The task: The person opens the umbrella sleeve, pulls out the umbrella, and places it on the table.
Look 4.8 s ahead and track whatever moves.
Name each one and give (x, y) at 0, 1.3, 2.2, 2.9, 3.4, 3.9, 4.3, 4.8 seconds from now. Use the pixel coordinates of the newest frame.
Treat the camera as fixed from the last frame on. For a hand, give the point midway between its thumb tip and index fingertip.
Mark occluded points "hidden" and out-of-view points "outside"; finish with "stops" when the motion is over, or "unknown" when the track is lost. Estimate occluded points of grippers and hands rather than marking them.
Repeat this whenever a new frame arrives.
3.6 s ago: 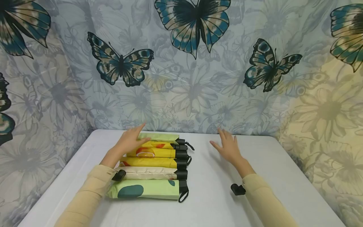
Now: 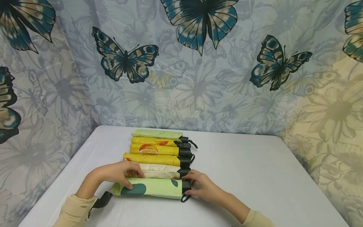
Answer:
black folding umbrella with yellow tip: (186, 187) (190, 186) (198, 185) (205, 183) (212, 182) (220, 180) (228, 180) (233, 179)
right hand: (187, 187) (194, 187) (213, 182) (229, 177) (243, 174) (257, 171) (268, 171) (274, 173)

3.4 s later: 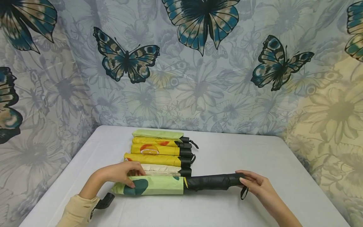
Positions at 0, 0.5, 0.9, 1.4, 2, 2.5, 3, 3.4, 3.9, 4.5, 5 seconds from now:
black folding umbrella with yellow tip: (213, 182) (221, 181) (229, 180) (234, 180) (234, 182) (235, 186) stops
right hand: (244, 175) (259, 171) (269, 172) (276, 173) (272, 175) (271, 182) (270, 183) (270, 181) (272, 175) (262, 165) (242, 157)

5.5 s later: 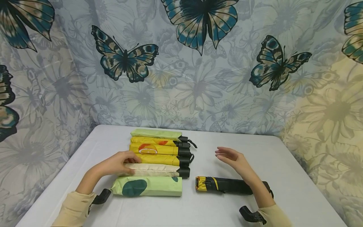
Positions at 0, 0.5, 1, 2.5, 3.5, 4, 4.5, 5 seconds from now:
right hand: (223, 153) (208, 156) (196, 161) (188, 173) (189, 172) (191, 170) (195, 169) (199, 168)

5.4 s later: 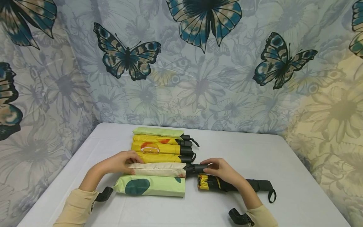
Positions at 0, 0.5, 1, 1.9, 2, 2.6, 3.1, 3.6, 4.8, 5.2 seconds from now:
black folding umbrella with green striped tip: (197, 169) (200, 168) (202, 169) (205, 166) (206, 165) (212, 165) (217, 165) (221, 164) (234, 168) (234, 169)
right hand: (207, 167) (213, 165) (215, 165) (223, 161) (225, 160) (236, 158) (246, 157) (253, 156) (275, 163) (273, 166)

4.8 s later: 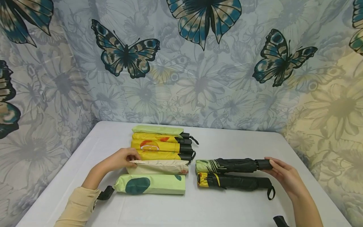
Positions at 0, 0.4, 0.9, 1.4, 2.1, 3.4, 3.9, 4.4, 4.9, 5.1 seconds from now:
right hand: (274, 161) (272, 164) (266, 167) (265, 169) (268, 163) (244, 147) (232, 144) (221, 142) (209, 142) (204, 143)

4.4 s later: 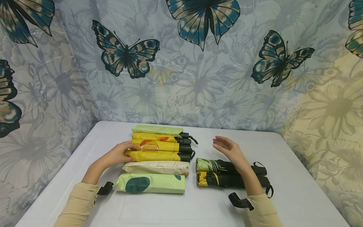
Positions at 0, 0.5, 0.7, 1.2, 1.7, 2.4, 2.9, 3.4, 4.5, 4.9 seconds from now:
right hand: (220, 141) (208, 142) (204, 142) (195, 146) (190, 150) (188, 154) (188, 157) (188, 158) (196, 151) (201, 149)

